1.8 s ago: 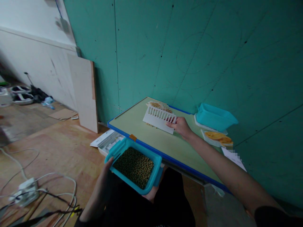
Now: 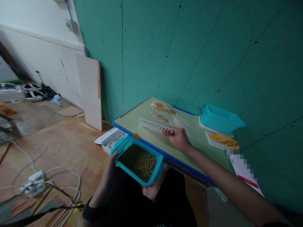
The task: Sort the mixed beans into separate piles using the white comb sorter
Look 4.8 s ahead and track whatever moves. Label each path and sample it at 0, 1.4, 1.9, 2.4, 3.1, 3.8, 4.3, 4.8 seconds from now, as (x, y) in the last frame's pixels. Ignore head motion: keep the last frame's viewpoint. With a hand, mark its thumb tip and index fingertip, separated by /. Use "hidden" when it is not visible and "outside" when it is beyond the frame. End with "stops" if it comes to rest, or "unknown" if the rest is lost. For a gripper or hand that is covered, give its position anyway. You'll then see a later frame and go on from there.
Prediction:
white slotted comb sorter: (156, 127) (174, 120) (171, 121) (170, 121) (170, 121) (171, 124) (176, 129) (173, 129)
right hand: (163, 132)/(160, 130) (176, 123)/(176, 122) (174, 125)/(174, 122) (173, 124)/(174, 123) (173, 125)/(173, 123) (175, 128)/(175, 126) (181, 134)/(180, 131) (178, 133)/(177, 131)

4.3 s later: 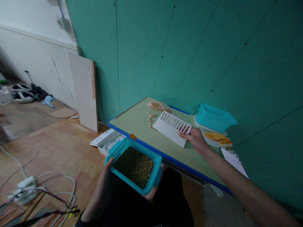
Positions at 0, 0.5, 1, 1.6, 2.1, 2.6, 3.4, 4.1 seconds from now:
white slotted comb sorter: (172, 128) (170, 128) (166, 127) (164, 135) (155, 137) (144, 130) (157, 116) (153, 118)
teal container of beans: (134, 166) hidden hidden (136, 163) (135, 162) (128, 156) (135, 160) (134, 160)
right hand: (177, 133)/(177, 130) (174, 133)/(173, 130) (171, 132)/(170, 130) (172, 140)/(169, 139) (163, 144)/(158, 141) (152, 133)/(147, 130) (161, 122)/(162, 122) (158, 122)/(157, 121)

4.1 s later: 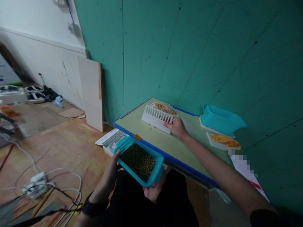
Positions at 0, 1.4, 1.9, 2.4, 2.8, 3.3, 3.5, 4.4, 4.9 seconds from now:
white slotted comb sorter: (157, 119) (168, 131) (183, 155) (176, 148) (155, 124) (154, 138) (161, 129) (180, 114) (163, 113)
teal container of beans: (139, 160) (142, 163) (156, 169) (150, 167) (134, 157) stops
left hand: (122, 149)/(127, 149) (124, 150)/(130, 153) (139, 152)/(143, 148) (132, 151)/(137, 151) (116, 148)/(121, 148) (115, 147)/(121, 148) (115, 149)/(120, 150) (123, 151)/(118, 161) (119, 153)/(110, 144)
right hand: (162, 123)/(162, 122) (175, 137)/(173, 135) (194, 162)/(187, 157) (185, 154)/(180, 151) (161, 131)/(159, 129) (162, 140)/(158, 138) (169, 133)/(166, 130) (182, 116)/(182, 117) (166, 116)/(167, 117)

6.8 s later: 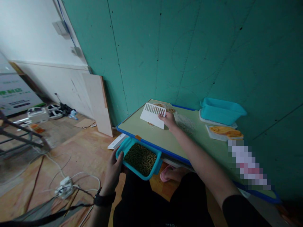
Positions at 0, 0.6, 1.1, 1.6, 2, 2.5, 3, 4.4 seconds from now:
white slotted comb sorter: (153, 115) (151, 117) (149, 119) (148, 120) (149, 120) (149, 120) (145, 121) (146, 124)
left hand: (124, 151)/(122, 147) (125, 151)/(123, 146) (124, 151)/(123, 147) (124, 151)/(123, 147) (125, 151)/(123, 147) (124, 151)/(123, 146) (123, 151)/(122, 146) (117, 147)/(118, 143)
right hand: (158, 116)/(158, 115) (156, 117)/(157, 117) (155, 119)/(156, 118) (154, 120)/(155, 119) (155, 120)/(156, 119) (155, 120)/(155, 118) (152, 121)/(152, 119) (152, 123)/(152, 121)

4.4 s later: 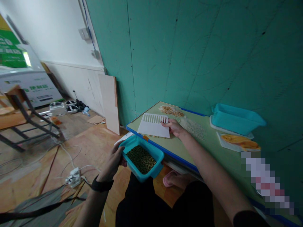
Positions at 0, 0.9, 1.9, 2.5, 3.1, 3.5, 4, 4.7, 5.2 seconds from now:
white slotted comb sorter: (154, 125) (156, 126) (159, 130) (163, 138) (175, 150) (177, 118) (169, 116) (164, 117) (162, 119)
teal container of beans: (141, 158) (149, 160) stops
left hand: (126, 145)/(126, 141) (133, 152)/(132, 146) (135, 150)/(134, 145) (135, 151)/(133, 145) (135, 151)/(133, 146) stops
right hand: (161, 125)/(161, 123) (163, 126)/(162, 124) (166, 133)/(166, 132) (172, 142)/(169, 141) (184, 155)/(180, 153) (183, 123)/(183, 123) (173, 118)/(174, 118) (170, 119)/(170, 119) (167, 120)/(169, 120)

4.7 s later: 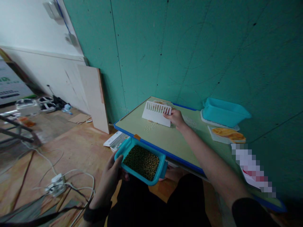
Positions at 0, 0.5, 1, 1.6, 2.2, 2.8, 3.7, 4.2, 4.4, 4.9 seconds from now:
white slotted comb sorter: (157, 113) (155, 116) (153, 117) (151, 120) (155, 117) (196, 132) (194, 135) (180, 123) (179, 125) (170, 130)
right hand: (162, 115)/(163, 115) (160, 117)/(162, 116) (159, 118)/(160, 117) (158, 121)/(159, 119) (164, 118)/(165, 117) (204, 138)/(203, 140) (202, 142)/(201, 145) (187, 127)/(186, 129) (186, 129)/(185, 131) (177, 134)/(176, 135)

